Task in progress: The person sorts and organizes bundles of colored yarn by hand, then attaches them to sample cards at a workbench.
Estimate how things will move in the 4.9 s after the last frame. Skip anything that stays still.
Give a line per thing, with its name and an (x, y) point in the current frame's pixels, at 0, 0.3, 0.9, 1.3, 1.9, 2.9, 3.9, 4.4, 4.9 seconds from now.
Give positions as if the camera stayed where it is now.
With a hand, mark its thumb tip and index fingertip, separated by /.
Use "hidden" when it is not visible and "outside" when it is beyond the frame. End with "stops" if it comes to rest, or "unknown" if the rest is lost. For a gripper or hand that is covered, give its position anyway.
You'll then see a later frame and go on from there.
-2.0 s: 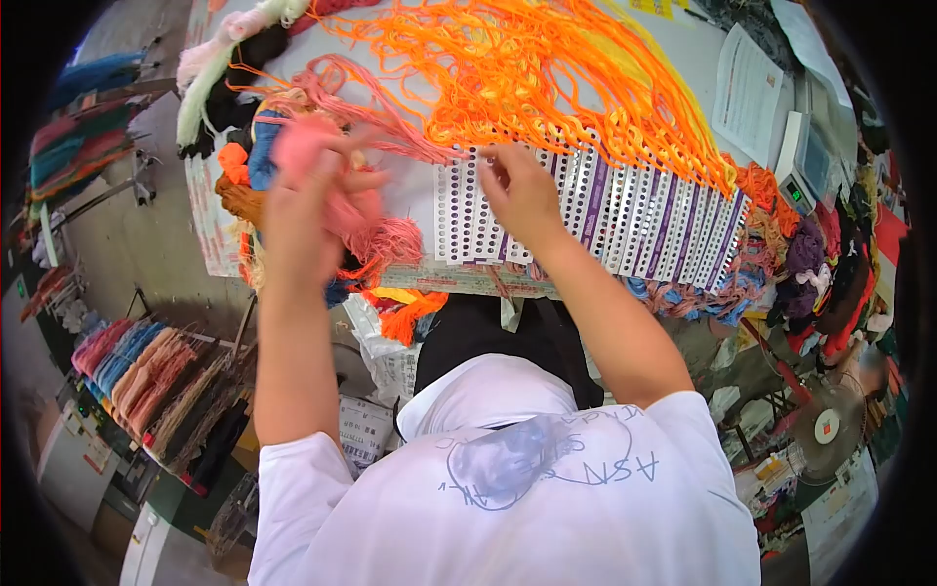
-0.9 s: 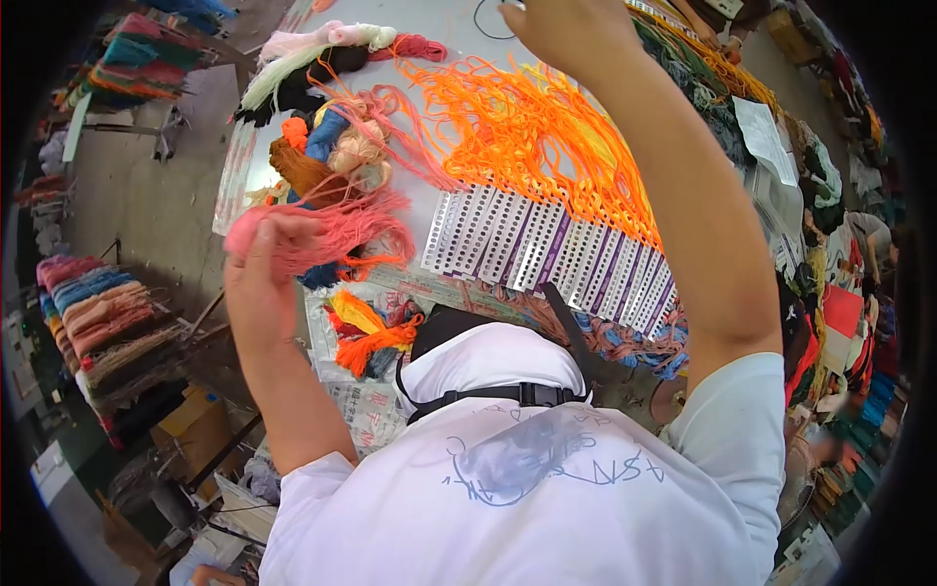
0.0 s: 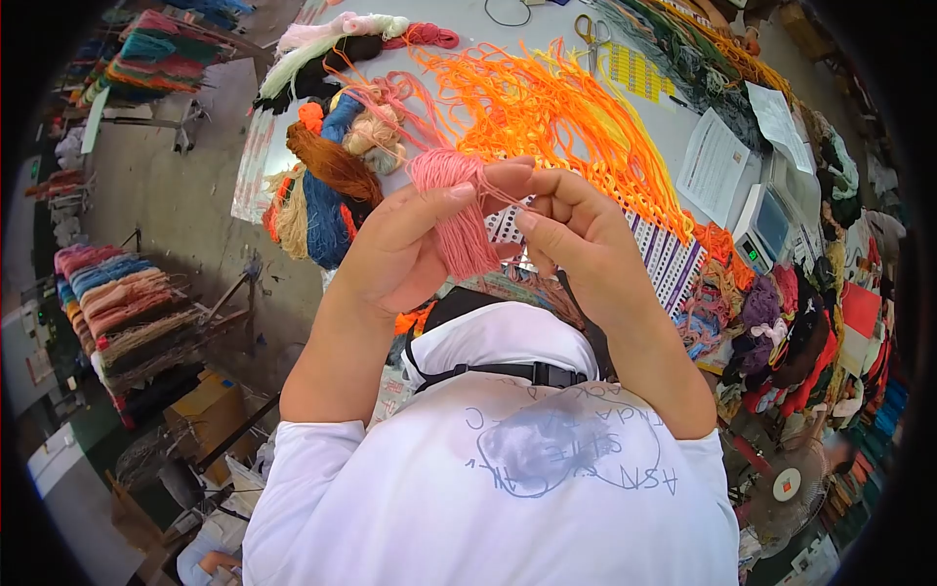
pink yarn bundle: (454, 198) (482, 220) (487, 216) (481, 228) (482, 227) (473, 219) (468, 195) (328, 173) (370, 160)
thin bunch of pink yarn strands: hidden hidden hidden hidden hidden hidden hidden (695, 296) (690, 262)
left hand: (463, 182)/(516, 171) (497, 197)/(561, 187) (527, 238)/(550, 204) (516, 235)/(544, 196) (499, 216)/(544, 190) (484, 212)/(542, 173) (491, 271)/(526, 164) (234, 174)/(236, 182) (381, 132)/(387, 135)
right hand: (518, 217)/(504, 195) (517, 245)/(511, 236) (563, 261)/(563, 257) (575, 260)/(564, 253) (525, 284)/(526, 272) (524, 298)/(522, 285) (560, 262)/(555, 253) (772, 315)/(766, 311) (706, 272)/(704, 266)

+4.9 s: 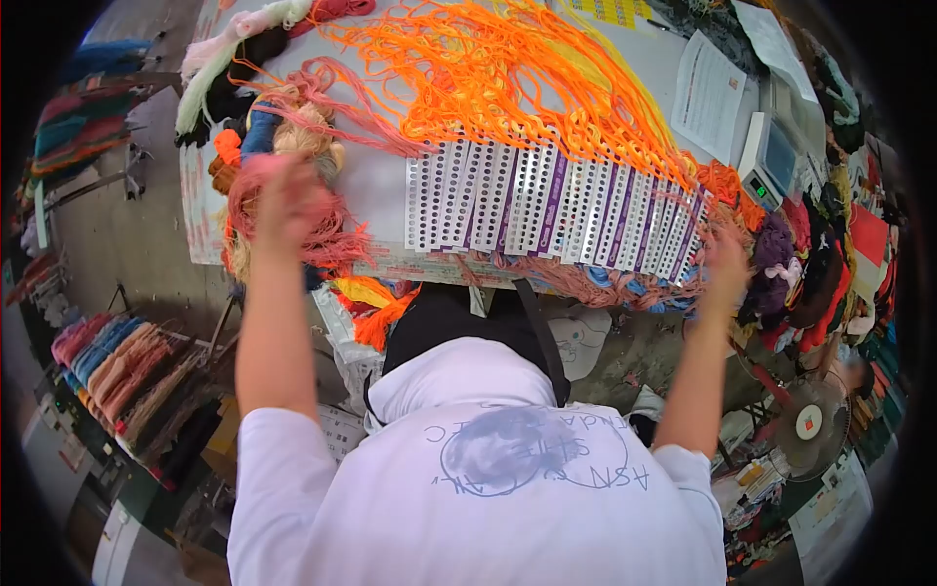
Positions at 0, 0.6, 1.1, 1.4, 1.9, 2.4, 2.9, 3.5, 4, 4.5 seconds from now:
pink yarn bundle: (293, 198) (398, 158) (378, 148) (395, 145) (423, 153) (290, 129) (356, 182) (376, 361) (404, 381) (408, 395)
thin bunch of pink yarn strands: (703, 227) (529, 161) (490, 154) (488, 148) (502, 148) (383, 130) hidden hidden hidden hidden
left hand: (295, 159)/(304, 159) (453, 153)/(452, 159) (392, 133)/(399, 132) (391, 139)/(401, 137) (463, 166)/(471, 158) (262, 106)/(261, 107) (369, 183)/(405, 158) (429, 418)/(496, 347) (489, 430)/(526, 348) (456, 428)/(520, 346)
right hand: (722, 241)/(719, 231) (467, 151)/(471, 152) (489, 163)/(491, 152) (492, 159)/(493, 149) (480, 158)/(480, 148) (488, 153)/(488, 149) (424, 207)/(429, 184) (516, 384)/(484, 374) (542, 417)/(496, 410) (541, 437)/(516, 419)

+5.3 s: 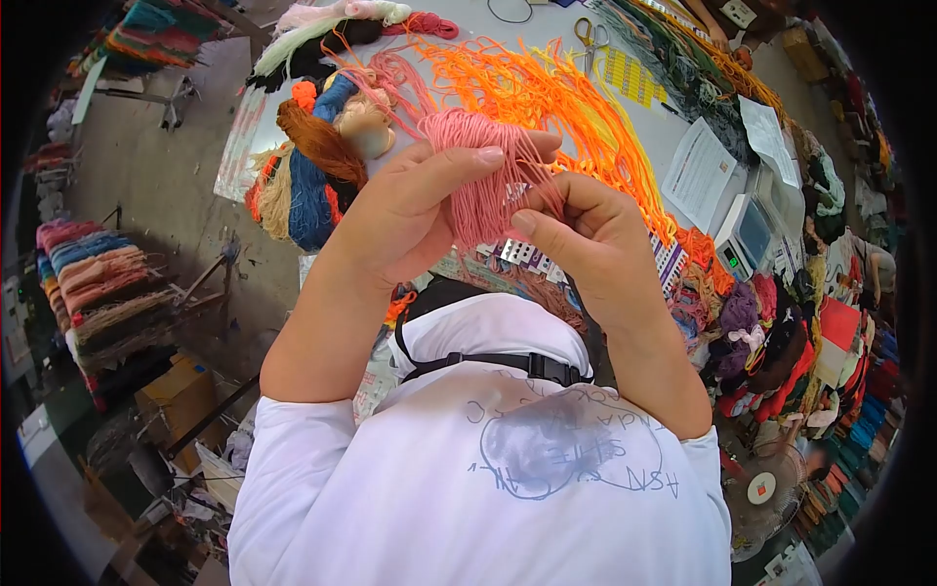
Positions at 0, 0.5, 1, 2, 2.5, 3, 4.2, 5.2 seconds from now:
pink yarn bundle: (477, 164) (476, 166) (479, 166) (405, 122) (436, 140) (275, 158) (450, 159) (464, 148)
thin bunch of pink yarn strands: hidden hidden hidden (693, 300) (693, 318) (715, 362) (550, 206) (522, 178)
left hand: (489, 147)/(535, 138) (515, 194)/(539, 149) (521, 185)/(544, 147) (338, 76)/(333, 91) (362, 84)/(363, 89) (169, 109)/(171, 116) (500, 170)/(502, 171) (489, 161)/(489, 160)
right hand: (520, 220)/(520, 215) (541, 230)/(541, 223) (536, 218)/(542, 222) (757, 329)/(750, 335) (755, 348)/(749, 355) (767, 421)/(766, 416) (502, 175)/(504, 172) (516, 182)/(520, 174)

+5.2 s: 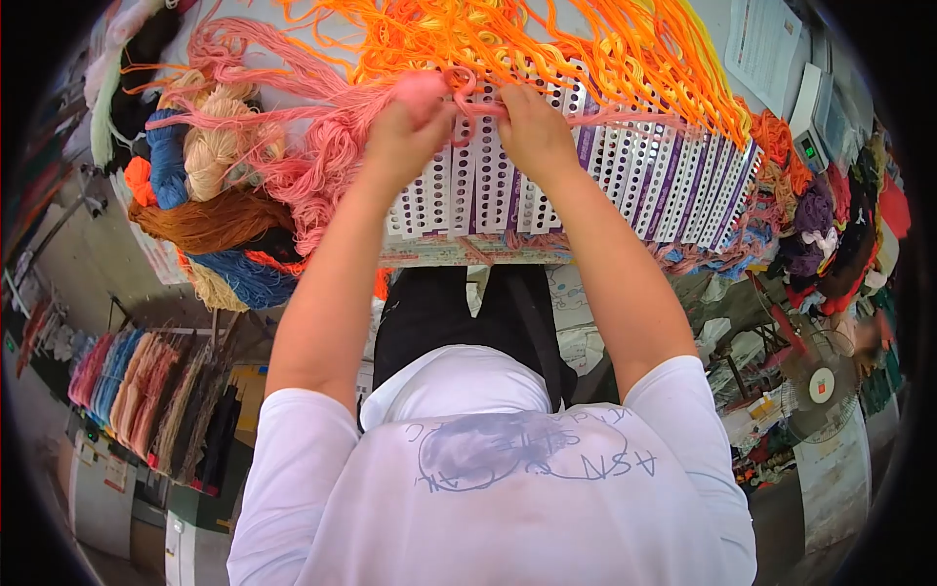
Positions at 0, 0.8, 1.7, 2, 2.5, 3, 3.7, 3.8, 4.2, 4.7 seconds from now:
pink yarn bundle: (388, 105) outside outside outside outside outside outside outside outside outside
left hand: (443, 110)/(441, 102) outside unknown
right hand: (504, 116)/(506, 102) (482, 536)/(485, 491) outside outside outside outside outside outside outside outside

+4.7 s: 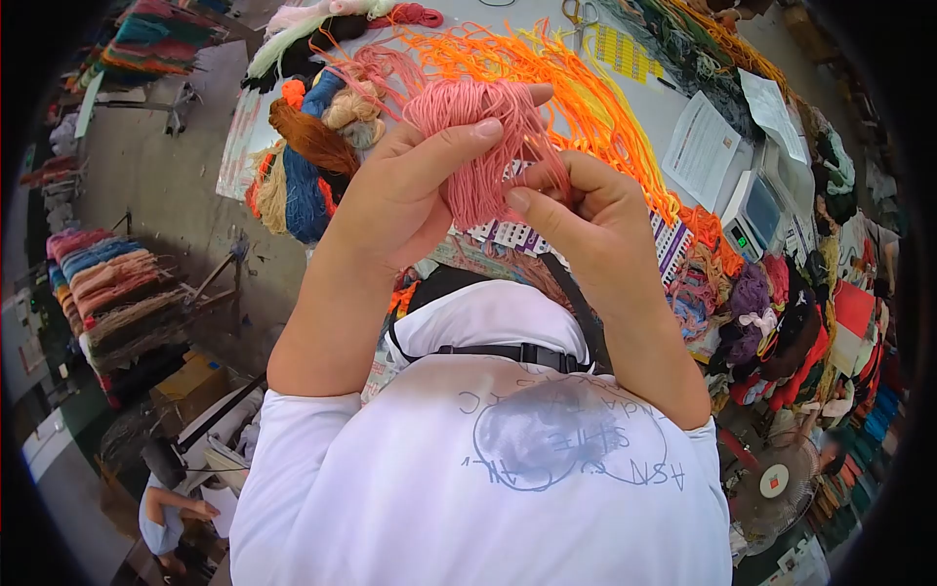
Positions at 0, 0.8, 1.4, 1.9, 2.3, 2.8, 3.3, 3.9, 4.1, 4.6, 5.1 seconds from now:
pink yarn bundle: (471, 135) (331, 118) (344, 110) (449, 138) (452, 139) (452, 125) (446, 117) (430, 63) (481, 88) (490, 99) (518, 122)
thin bunch of pink yarn strands: hidden (662, 248) (704, 282) (566, 182) (554, 187) (523, 156) (501, 151) hidden hidden hidden hidden
left hand: (490, 124)/(530, 97) (242, 111)/(239, 117) (326, 67)/(339, 66) (492, 159)/(489, 164) (498, 158)/(496, 163) (456, 117)/(463, 117) (451, 119)/(451, 114) (435, 62)/(445, 63) (487, 89)/(523, 101) (527, 120)/(544, 102) (562, 159)/(578, 113)
right hand: (517, 198)/(518, 190) (752, 278)/(747, 276) (735, 312)/(732, 302) (508, 156)/(510, 158) (506, 166)/(505, 159) (525, 168)/(528, 161) (522, 169)/(525, 161) (510, 138)/(513, 134) (495, 131)/(497, 114) (556, 181)/(542, 174) (581, 211)/(551, 199)

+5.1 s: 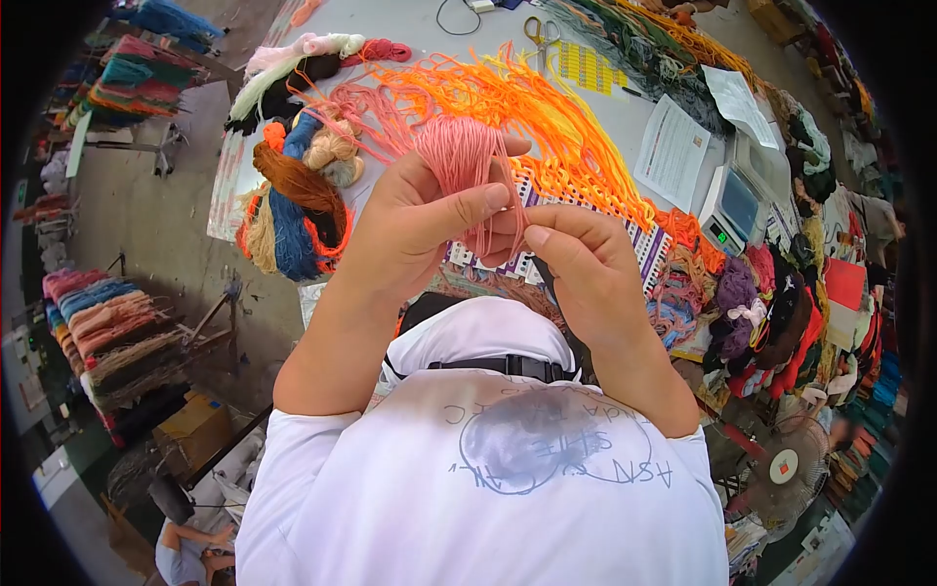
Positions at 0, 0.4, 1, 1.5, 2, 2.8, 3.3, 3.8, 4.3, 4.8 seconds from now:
pink yarn bundle: (461, 161) (457, 171) (441, 179) (439, 182) (444, 186) (461, 195) (454, 186) (445, 160) (300, 153) (367, 136)
left hand: (498, 192)/(516, 144) (489, 193)/(505, 147) (477, 219)/(493, 156) (469, 224)/(489, 156) (471, 225)/(494, 158) (447, 178)/(514, 166) (450, 188)/(498, 160) (465, 177)/(493, 136) (212, 132)/(206, 148) (378, 118)/(387, 118)
right hand: (528, 234)/(501, 226) (528, 242)/(501, 225) (508, 262)/(499, 251) (510, 266)/(500, 256) (516, 266)/(509, 257) (494, 243)/(493, 220) (488, 232)/(492, 220) (493, 216)/(494, 212) (747, 318)/(742, 308) (692, 290)/(690, 280)

